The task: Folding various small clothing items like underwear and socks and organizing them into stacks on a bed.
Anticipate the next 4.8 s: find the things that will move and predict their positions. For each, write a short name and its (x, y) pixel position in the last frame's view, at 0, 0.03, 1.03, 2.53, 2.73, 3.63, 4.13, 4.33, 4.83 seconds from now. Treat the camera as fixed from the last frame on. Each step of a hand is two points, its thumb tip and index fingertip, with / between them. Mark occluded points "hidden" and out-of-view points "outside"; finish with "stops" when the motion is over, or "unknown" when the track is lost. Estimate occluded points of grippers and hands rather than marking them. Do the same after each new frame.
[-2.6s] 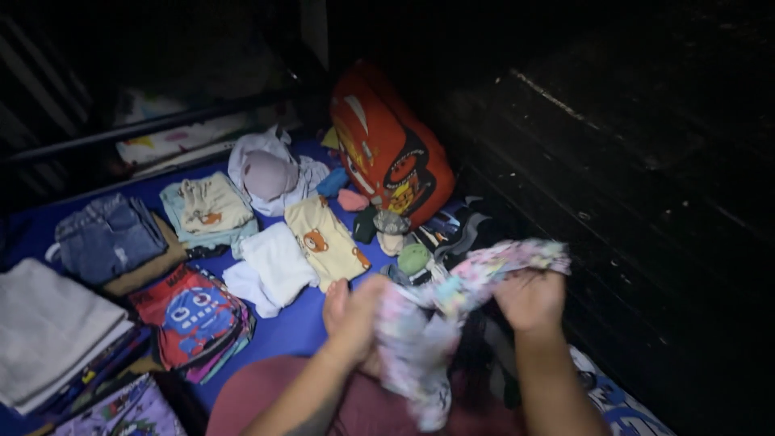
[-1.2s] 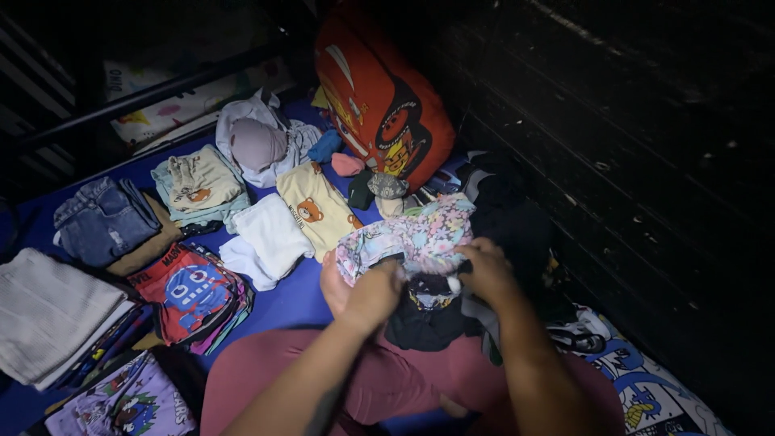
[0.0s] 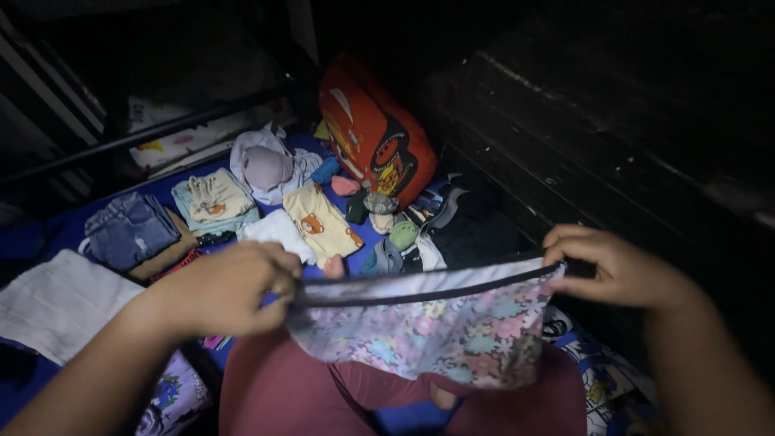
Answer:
pastel floral underwear with black waistband: (424, 327) (424, 327) (384, 334) (353, 346) (324, 294) (276, 375) (265, 365) (265, 364) (257, 363)
left hand: (284, 308)/(274, 314) (283, 317)/(273, 321) (214, 293)/(207, 290) (279, 309)/(290, 297) (191, 270)/(197, 247) outside (242, 421)/(250, 410) (239, 420)/(238, 407) (261, 416)/(262, 398)
right hand: (550, 292)/(542, 277) (553, 289)/(548, 278) (561, 352)/(540, 350) (440, 303)/(414, 309) (438, 251)/(417, 256) (345, 410)/(330, 396) (342, 361)/(335, 355) (331, 356)/(330, 353) (323, 374)/(308, 369)

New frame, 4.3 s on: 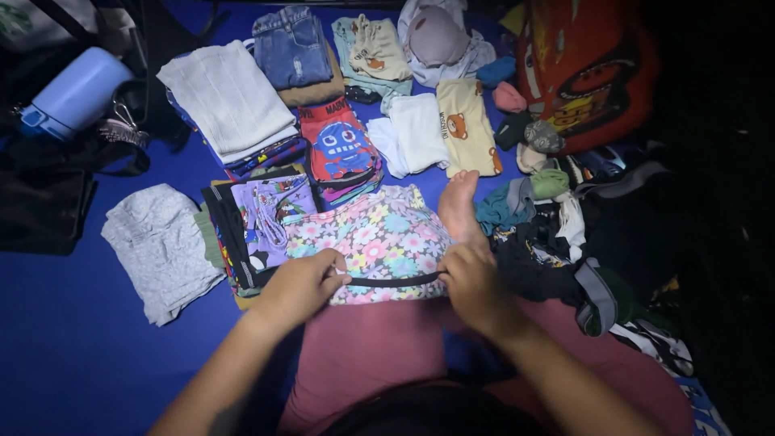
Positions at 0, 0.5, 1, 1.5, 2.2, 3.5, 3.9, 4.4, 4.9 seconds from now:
pastel floral underwear with black waistband: (378, 246) (375, 242) (374, 233) (380, 226) (391, 220) (377, 274) (372, 268) (399, 272) (507, 286)
left hand: (342, 282)/(344, 271) (366, 291)/(372, 276) (374, 263)/(374, 254) (377, 245)/(370, 247) (357, 250)/(365, 240) (389, 189)/(375, 196) (403, 214)/(374, 216) (391, 307)/(416, 265) (490, 311)/(519, 284)
right hand: (438, 271)/(437, 267) (428, 284)/(417, 273) (425, 264)/(421, 255) (422, 245)/(421, 250) (425, 250)/(416, 242) (421, 287)/(418, 265) (410, 272)/(391, 259) (416, 294)/(400, 285) (520, 266)/(520, 259)

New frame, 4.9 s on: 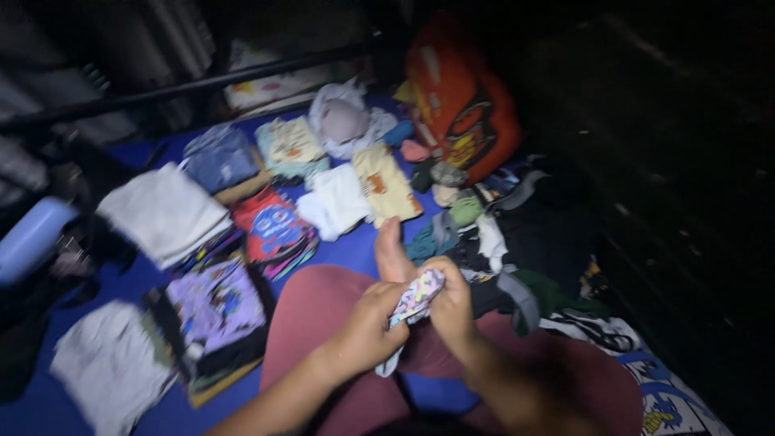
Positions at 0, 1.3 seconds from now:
pastel floral underwear with black waistband: (414, 300) (454, 250)
left hand: (400, 326)/(418, 295) (444, 242)/(442, 246)
right hand: (427, 281)/(423, 274) (451, 275)/(459, 263)

